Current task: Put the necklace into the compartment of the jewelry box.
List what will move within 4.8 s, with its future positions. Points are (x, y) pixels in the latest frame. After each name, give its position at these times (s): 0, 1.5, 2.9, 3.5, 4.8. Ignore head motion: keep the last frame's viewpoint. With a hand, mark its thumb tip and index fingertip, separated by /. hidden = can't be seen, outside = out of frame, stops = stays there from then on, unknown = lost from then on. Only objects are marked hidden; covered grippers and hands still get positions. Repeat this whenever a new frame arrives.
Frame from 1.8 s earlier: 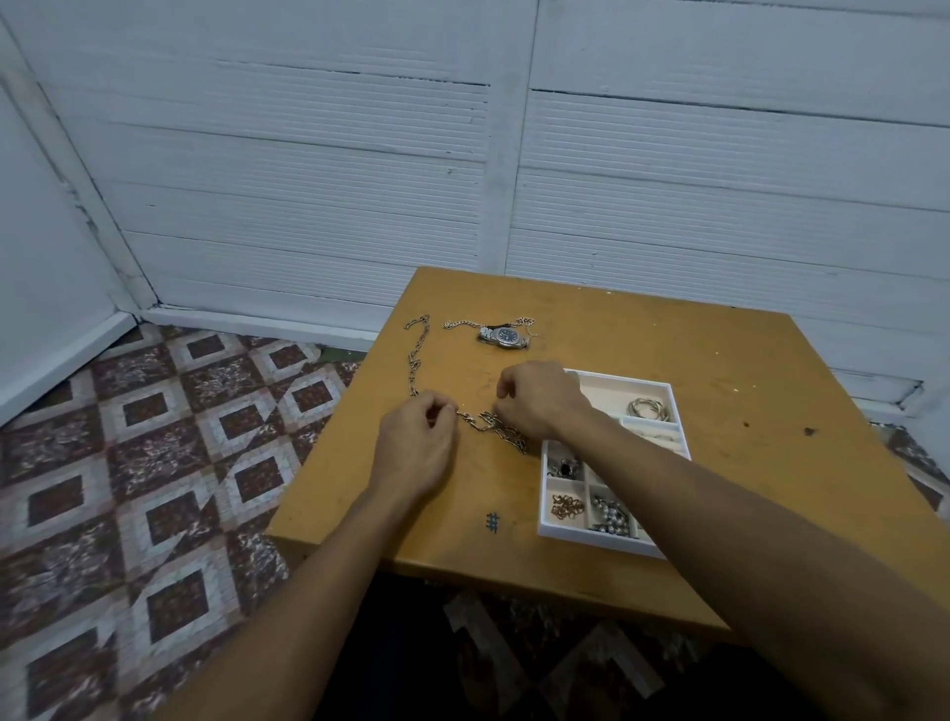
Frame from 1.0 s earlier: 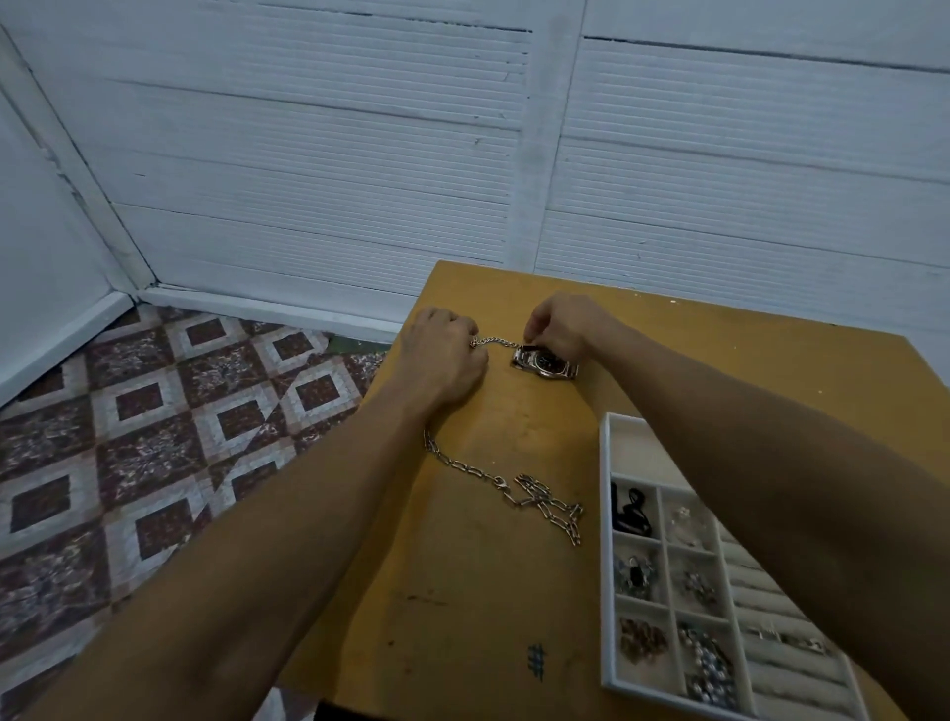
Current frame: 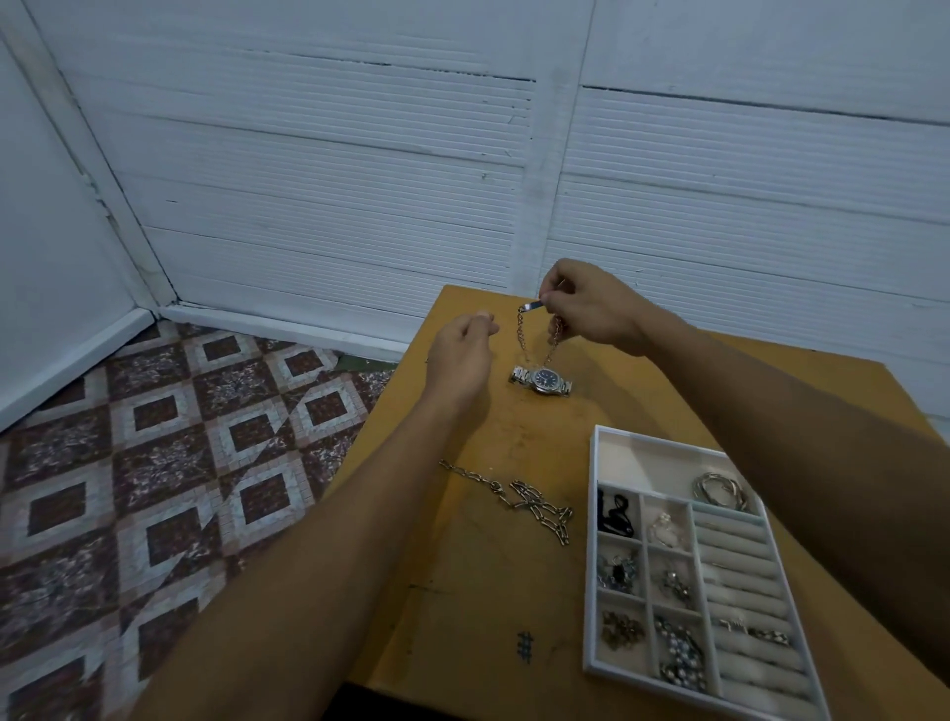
short chain bracelet with dark plate: (533, 306) (626, 423) (633, 582) (620, 597) (637, 642)
left hand: (482, 312)/(498, 315) (567, 377)/(607, 376) (633, 524)/(666, 539) (640, 550)/(664, 566) (602, 556)/(636, 567)
right hand: (548, 292)/(541, 298) (652, 440)/(656, 429) (646, 554)/(646, 543) (643, 519)/(642, 519) (675, 581)/(663, 578)

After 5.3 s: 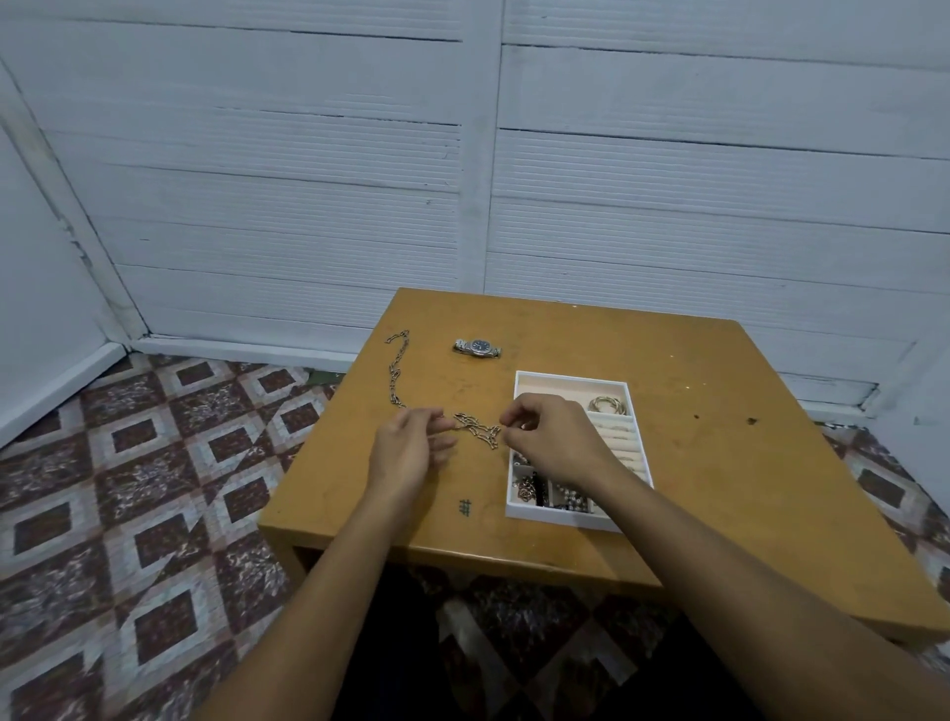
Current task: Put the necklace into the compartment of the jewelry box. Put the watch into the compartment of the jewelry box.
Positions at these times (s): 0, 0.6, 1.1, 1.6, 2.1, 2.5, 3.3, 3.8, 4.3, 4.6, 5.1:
long silver chain necklace: (454, 421) (454, 421) (409, 405) (415, 380) (419, 310) (433, 224) (464, 174) (468, 249) (451, 315) (448, 321) (457, 363)
left hand: (424, 407)/(444, 412) (405, 428)/(405, 412) (407, 436)/(405, 411) (415, 406)/(399, 361) (414, 371)/(421, 382) (396, 378)/(412, 391) (396, 379)/(432, 389) (323, 324)/(352, 297) (309, 304)/(298, 297) (295, 286)/(295, 301) (330, 279)/(363, 261)
right hand: (509, 430)/(500, 427) (441, 407)/(437, 402) (431, 404)/(434, 408) (426, 363)/(429, 372) (424, 288)/(425, 298) (444, 202)/(444, 210) (487, 148)/(482, 155) (503, 215)/(501, 221) (490, 311)/(494, 323) (495, 320)/(501, 332) (520, 346)/(522, 353)

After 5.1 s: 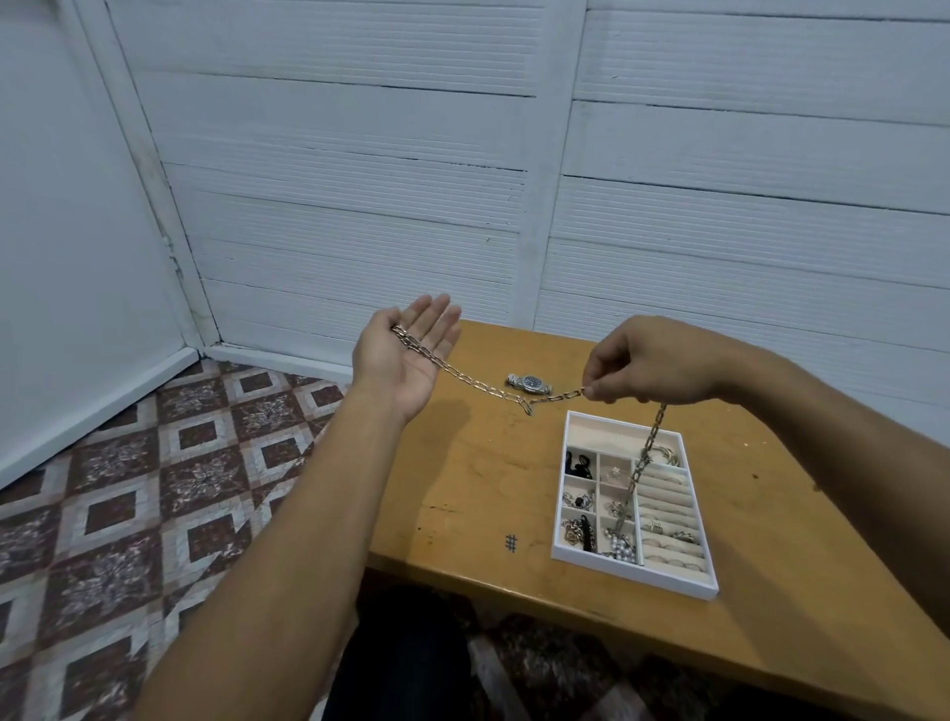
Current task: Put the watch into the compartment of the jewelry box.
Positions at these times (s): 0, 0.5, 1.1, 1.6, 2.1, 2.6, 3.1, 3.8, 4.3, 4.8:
long silver chain necklace: (522, 401) (552, 385) (550, 408) (527, 404) (498, 375) (478, 388) (563, 435) (578, 458) (561, 434) (574, 436)
left hand: (406, 312)/(438, 298) (545, 355)/(590, 390) (565, 375)/(601, 396) (503, 358)/(543, 359) (444, 335)/(469, 323) (438, 355)/(458, 350) (553, 389)/(583, 405) (572, 419)/(598, 414) (541, 400)/(565, 390) (570, 401)/(588, 390)
right hand: (582, 390)/(584, 396) (564, 320)/(566, 328) (558, 322)/(566, 333) (552, 376)/(555, 384) (586, 442)/(585, 449) (612, 405)/(611, 420) (551, 365)/(561, 372) (570, 395)/(569, 391) (601, 456)/(592, 449) (582, 449)/(588, 440)

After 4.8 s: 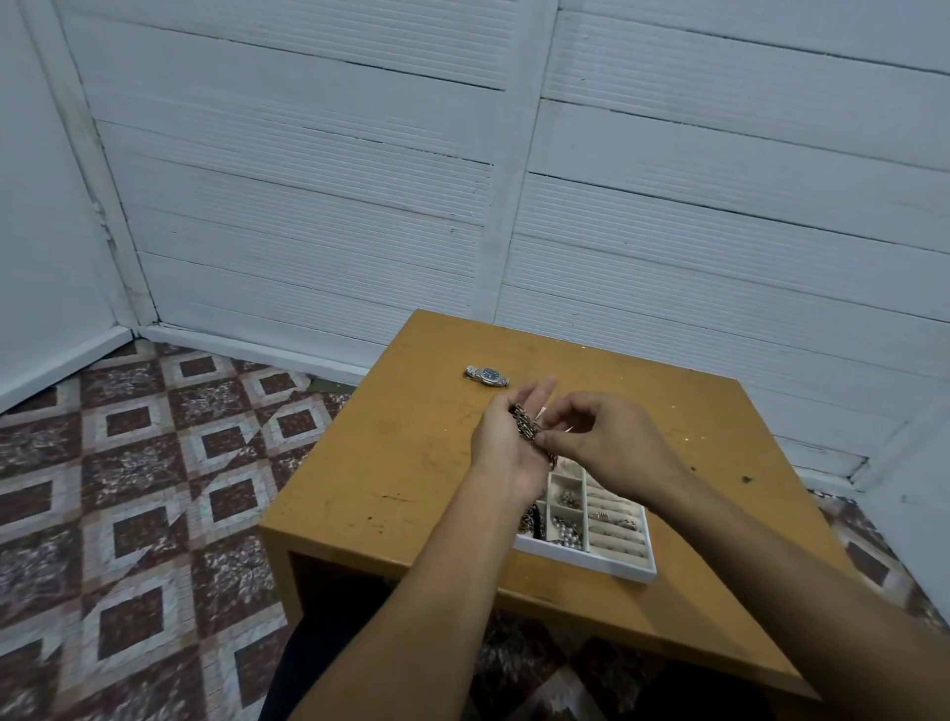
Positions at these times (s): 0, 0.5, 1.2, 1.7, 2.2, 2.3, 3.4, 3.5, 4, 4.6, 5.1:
long silver chain necklace: (528, 427) (553, 421) (565, 418) (586, 368) (584, 367) (583, 375) (568, 416) (568, 416) (565, 412) (563, 408) (552, 409)
left hand: (526, 392)/(544, 382) (548, 377)/(575, 381) (536, 370)/(585, 405) (581, 407)/(568, 384) (570, 396)/(566, 401) (565, 401)/(562, 408) (546, 422)/(541, 417) (548, 424)/(547, 414) (546, 417)/(543, 412) (550, 414)/(542, 409) (515, 410)/(511, 397)
right hand: (536, 439)/(542, 430) (537, 410)/(533, 394) (551, 394)/(549, 386) (576, 360)/(576, 353) (579, 369)/(581, 364) (579, 380)/(581, 374) (577, 424)/(574, 421) (577, 428)/(571, 422) (569, 428)/(568, 420) (565, 418)/(566, 413) (556, 409)/(560, 410)

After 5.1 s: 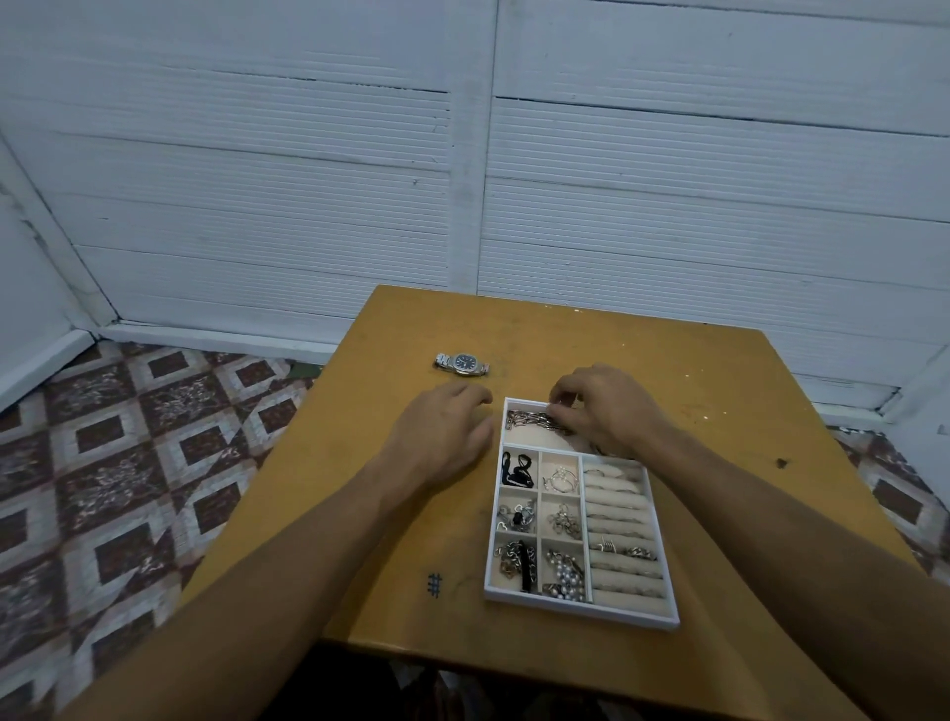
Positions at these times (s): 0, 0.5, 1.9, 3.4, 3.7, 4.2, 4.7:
silver wristwatch with blue dial: (465, 364) (459, 362) (562, 427) (552, 443) (555, 444) (559, 446) (563, 448)
left hand: (493, 413)/(488, 394) (468, 469)/(465, 430) (508, 442)/(508, 419) (521, 424)/(522, 429) (517, 429)/(521, 427) (518, 430)/(520, 426) (514, 431)/(512, 414)
right hand: (545, 404)/(550, 402) (454, 359)/(467, 343) (555, 413)/(555, 417) (567, 435)/(558, 429) (577, 436)/(569, 432) (578, 433)/(577, 433) (577, 433)/(580, 432)

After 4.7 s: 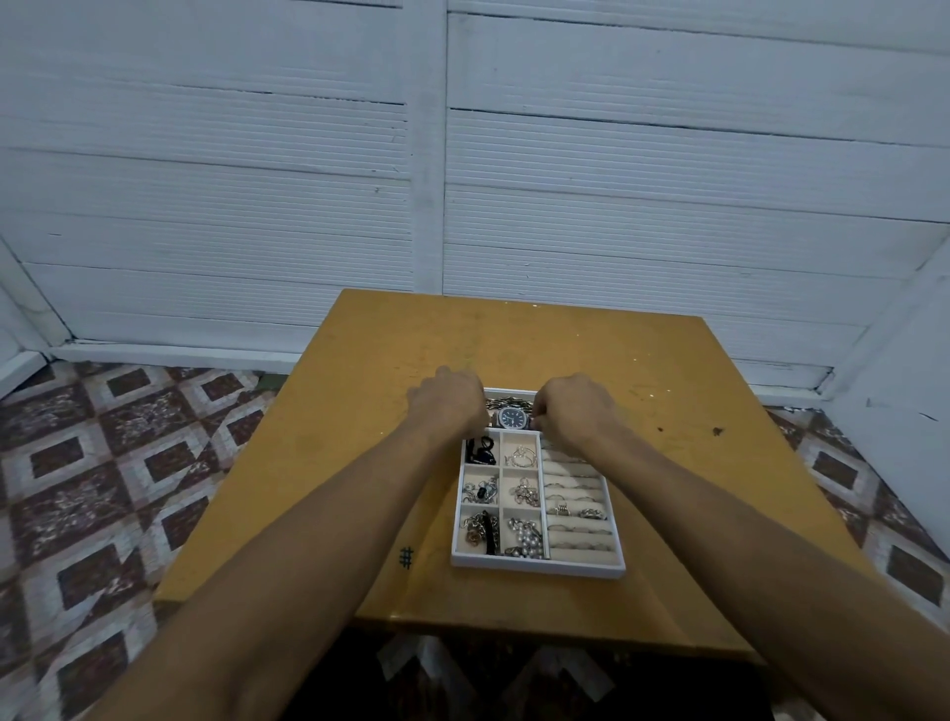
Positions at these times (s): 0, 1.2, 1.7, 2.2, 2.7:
silver wristwatch with blue dial: (512, 416) (526, 351) stops
white compartment jewelry box: (537, 477) (535, 474) (534, 429) (530, 385) (531, 382)
left hand: (477, 417)/(475, 402) (463, 471)/(458, 437) (469, 423)/(466, 399) (473, 378)/(472, 363) (485, 395)/(482, 383)
right hand: (534, 414)/(537, 414) (611, 504)/(605, 474) (601, 449)/(597, 428) (592, 400)/(588, 384) (577, 417)/(577, 391)

